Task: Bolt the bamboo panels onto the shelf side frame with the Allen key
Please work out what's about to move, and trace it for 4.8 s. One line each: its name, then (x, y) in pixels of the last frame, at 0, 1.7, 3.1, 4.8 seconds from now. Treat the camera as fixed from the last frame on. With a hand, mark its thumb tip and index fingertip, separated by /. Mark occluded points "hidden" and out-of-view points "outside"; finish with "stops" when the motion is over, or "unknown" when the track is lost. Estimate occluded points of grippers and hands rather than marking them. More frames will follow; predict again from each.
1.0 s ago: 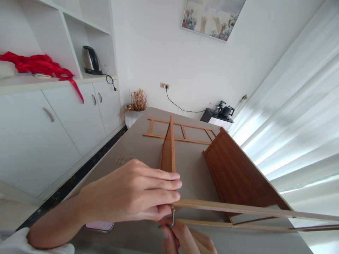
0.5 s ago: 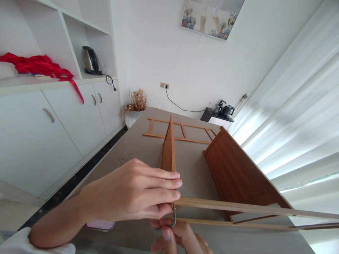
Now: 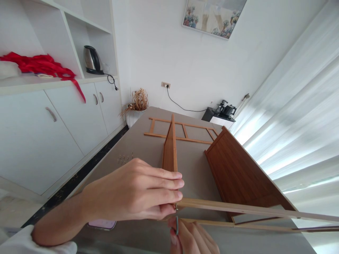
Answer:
metal Allen key: hidden (178, 225) (174, 224) (168, 232)

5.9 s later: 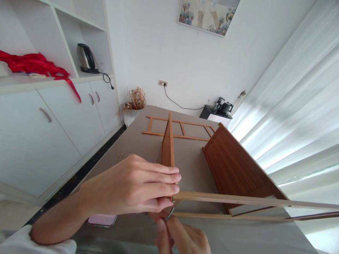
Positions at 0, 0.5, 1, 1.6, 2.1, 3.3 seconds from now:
left hand: (169, 196)/(177, 192) (170, 196)/(177, 191) (169, 195)/(177, 192) (169, 195)/(178, 193) (170, 198)/(178, 194) (169, 198)/(183, 196)

